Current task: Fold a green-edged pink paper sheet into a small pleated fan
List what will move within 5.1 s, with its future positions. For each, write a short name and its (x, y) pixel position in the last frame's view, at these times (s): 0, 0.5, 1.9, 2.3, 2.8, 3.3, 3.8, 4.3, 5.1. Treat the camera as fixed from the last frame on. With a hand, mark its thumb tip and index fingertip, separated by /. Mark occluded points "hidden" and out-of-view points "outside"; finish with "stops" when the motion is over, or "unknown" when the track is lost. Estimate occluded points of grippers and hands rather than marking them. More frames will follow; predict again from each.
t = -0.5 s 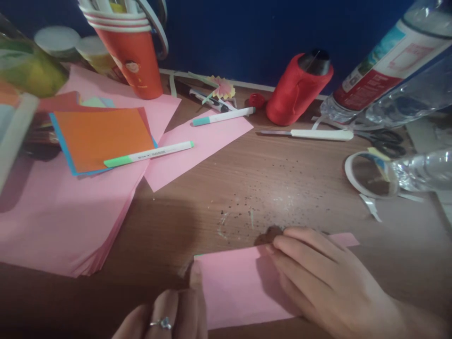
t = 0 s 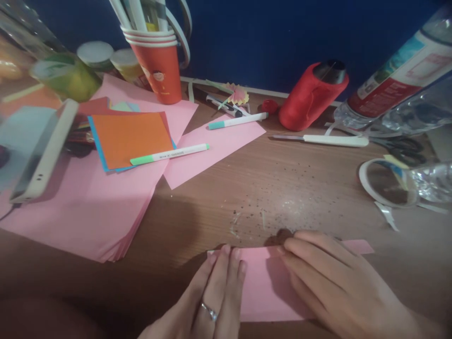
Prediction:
green-edged pink paper sheet: (277, 282) (258, 280) (270, 285) (268, 284) (261, 277) (262, 278) (262, 281) (259, 287) (307, 316)
right hand: (300, 272)/(281, 265) (292, 273)/(266, 252) (301, 254)/(286, 258) (306, 248)/(292, 261) (322, 237)/(332, 250) (334, 237)/(337, 253) (335, 243)/(346, 246) (280, 256)/(274, 252) (339, 301)/(324, 287)

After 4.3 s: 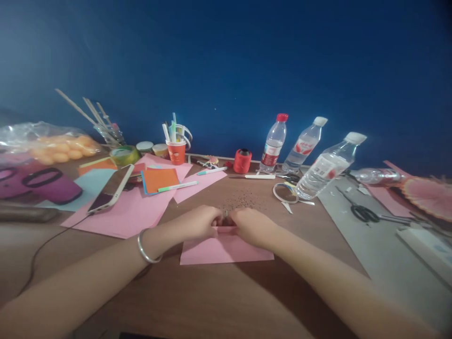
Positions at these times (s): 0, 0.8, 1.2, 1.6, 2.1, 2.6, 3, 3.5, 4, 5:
green-edged pink paper sheet: (226, 245) (232, 221) (228, 205) (228, 219) stops
left hand: (213, 231)/(217, 230) (222, 209)/(219, 217) (209, 217)/(210, 224) (214, 233)/(213, 239) (220, 228)/(225, 232) (214, 225)/(220, 230) (221, 226)/(223, 231) (223, 226)/(224, 232) (220, 226)/(232, 230) (203, 231)/(215, 230)
right hand: (236, 228)/(234, 229) (236, 208)/(237, 211) (249, 212)/(252, 218) (246, 229)/(248, 232) (239, 224)/(242, 228) (238, 221)/(238, 223) (240, 226)/(236, 225) (241, 228)/(237, 227) (239, 226)/(234, 228) (241, 226)/(235, 230)

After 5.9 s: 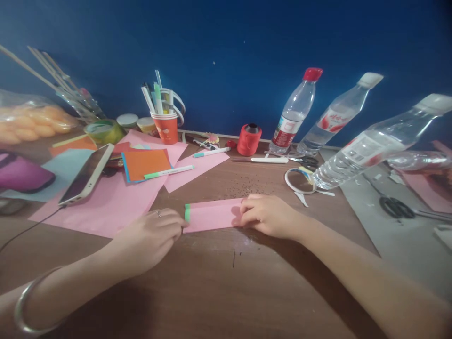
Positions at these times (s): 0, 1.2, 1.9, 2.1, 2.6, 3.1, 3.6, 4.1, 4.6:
left hand: (170, 230)/(177, 241) (212, 223)/(227, 227) (217, 222)/(231, 227) (216, 222)/(231, 227) (215, 236)/(235, 223) (218, 234)/(238, 222) (215, 234)/(237, 222) (224, 224)/(225, 228) (213, 216)/(213, 219)
right hand: (242, 223)/(236, 228) (275, 220)/(278, 218) (259, 223)/(264, 223) (259, 222)/(263, 223) (257, 223)/(261, 222) (259, 222)/(267, 218) (273, 223)/(282, 217) (264, 224)/(258, 222) (244, 215)/(243, 219)

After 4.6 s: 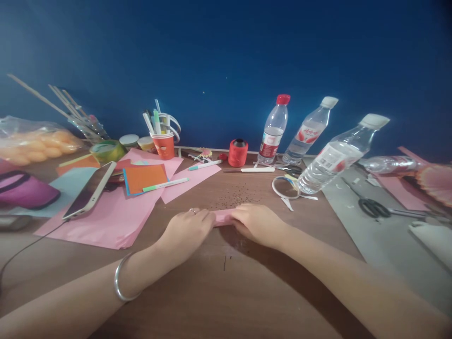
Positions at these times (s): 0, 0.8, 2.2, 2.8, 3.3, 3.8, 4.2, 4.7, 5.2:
green-edged pink paper sheet: (223, 218) (223, 240) (224, 244) (223, 246) (225, 243) (224, 243) (224, 245) (223, 247) (221, 229)
left hand: (206, 223)/(207, 227) (211, 225)/(210, 228) (200, 237)/(214, 234) (203, 235)/(218, 231) (184, 240)/(205, 228) (188, 236)/(201, 235) (208, 237)/(213, 233) (214, 237)/(211, 242) (221, 223)/(224, 225)
right hand: (235, 221)/(234, 225) (234, 228)/(234, 229) (236, 236)/(235, 237) (236, 237)/(236, 237) (254, 235)/(260, 234) (248, 241)/(243, 233) (235, 241)/(237, 239) (231, 239)/(237, 244) (234, 213)/(245, 182)

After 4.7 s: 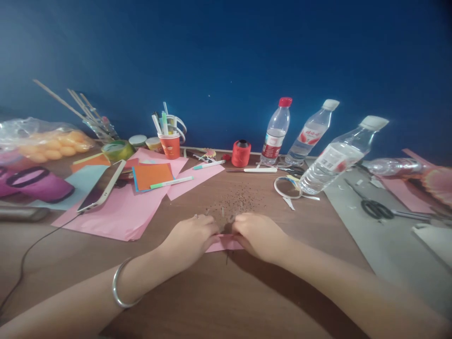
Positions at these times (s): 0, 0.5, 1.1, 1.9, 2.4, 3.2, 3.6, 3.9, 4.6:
green-edged pink paper sheet: (225, 242) (224, 223) (225, 231) (225, 236) (225, 238) (223, 243) (215, 252) (214, 254) (212, 256)
left hand: (217, 232)/(214, 237) (224, 217)/(227, 220) (223, 220)/(229, 219) (221, 224)/(226, 234) (218, 226)/(223, 237) (220, 231)/(224, 239) (221, 222)/(227, 226) (223, 223)/(227, 228) (221, 227)/(226, 233)
right hand: (233, 235)/(240, 240) (237, 208)/(248, 179) (225, 215)/(225, 215) (224, 219)/(225, 220) (221, 221)/(223, 218) (231, 208)/(230, 209) (224, 216)/(230, 214) (226, 214)/(230, 216) (220, 224)/(225, 219)

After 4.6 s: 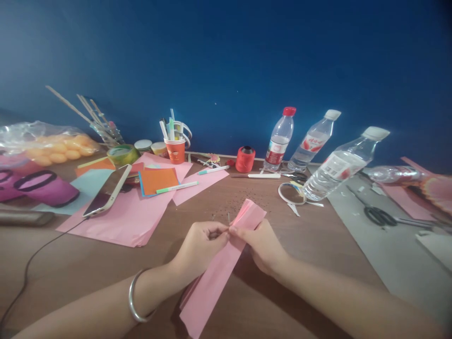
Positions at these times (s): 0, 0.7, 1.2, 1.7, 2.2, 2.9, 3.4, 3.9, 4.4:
green-edged pink paper sheet: (222, 263) (222, 264) (221, 268) (219, 274) (223, 281) (227, 281) (227, 280) (222, 287) (220, 285)
left hand: (230, 233)/(234, 239) (232, 236)/(235, 244) (233, 235)/(237, 238) (231, 230)/(231, 238) (233, 228)/(232, 240) (231, 223)/(236, 226) (232, 225)/(233, 233) (229, 234)/(231, 241) (232, 232)/(232, 243)
right hand: (230, 230)/(234, 225) (240, 220)/(239, 219) (240, 217)/(237, 218) (238, 214)/(245, 221) (234, 220)/(240, 227) (230, 222)/(231, 225) (229, 222)/(235, 231) (228, 230)/(230, 230) (235, 224)/(234, 227)

